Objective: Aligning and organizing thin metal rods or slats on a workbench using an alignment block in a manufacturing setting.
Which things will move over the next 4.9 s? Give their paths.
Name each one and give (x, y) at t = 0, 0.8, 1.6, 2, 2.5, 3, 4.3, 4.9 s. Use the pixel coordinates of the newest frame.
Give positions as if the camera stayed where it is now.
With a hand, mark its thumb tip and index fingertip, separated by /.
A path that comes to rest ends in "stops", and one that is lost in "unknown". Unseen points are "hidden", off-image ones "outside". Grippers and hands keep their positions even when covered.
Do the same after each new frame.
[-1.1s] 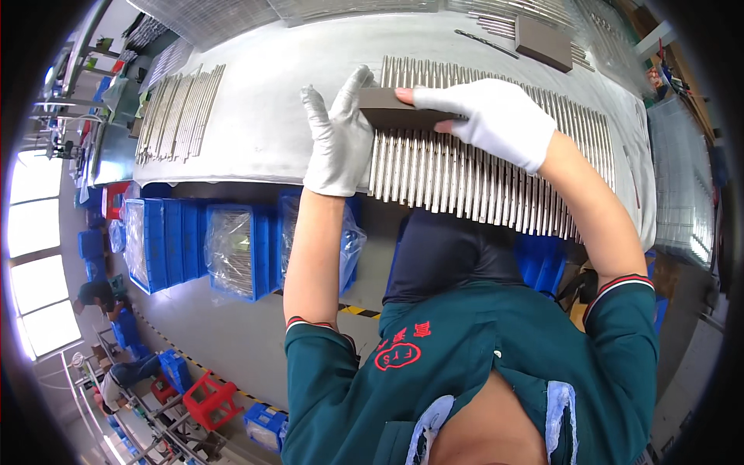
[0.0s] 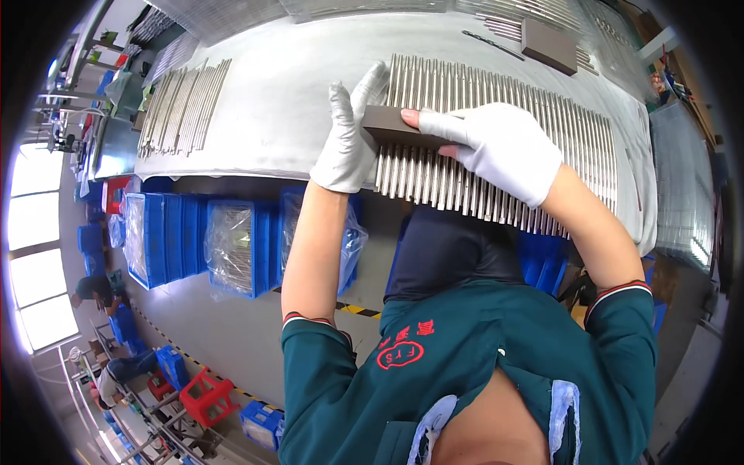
dark brown rectangular block: (409, 128) (613, 80) (594, 75) (593, 72) (591, 72) (589, 71) (576, 67) (582, 68)
row of thin metal rods: (488, 149) (511, 151) (499, 153) (503, 154) (503, 155) (502, 155) (495, 153) (489, 147)
left hand: (320, 84)/(383, 69) (358, 82)/(378, 73) (422, 73)/(415, 67) (450, 73)/(441, 61) (485, 82)/(477, 71) (503, 89)/(492, 78) (580, 125)/(566, 107) (581, 145)/(571, 112)
right hand: (460, 153)/(420, 118) (613, 102)/(635, 78) (594, 97)/(618, 76) (592, 94)/(617, 73) (589, 92)/(613, 70) (586, 91)/(608, 69) (579, 86)/(599, 61) (589, 85)/(607, 66)

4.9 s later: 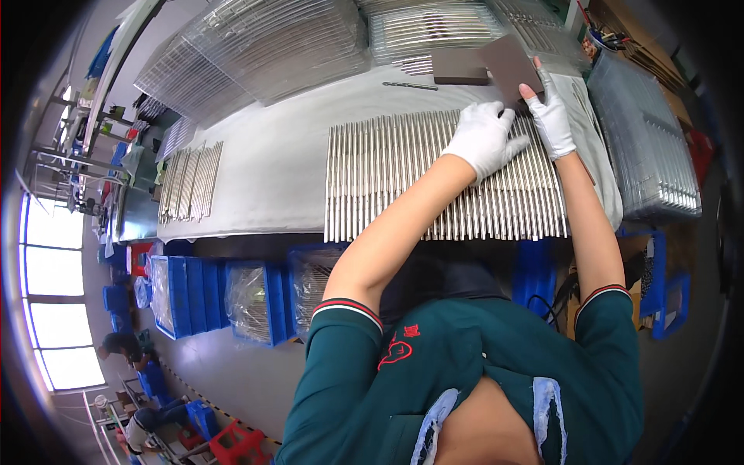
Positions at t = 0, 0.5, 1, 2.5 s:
dark brown rectangular block: (510, 70) (521, 70) (529, 69) (417, 156)
left hand: (525, 144)/(510, 117) (390, 256)/(352, 194) (400, 252)/(362, 182) (372, 200)/(334, 170)
right hand: (519, 84)/(535, 56) (528, 85)/(542, 58) (536, 84)/(551, 59) (446, 171)/(411, 145)

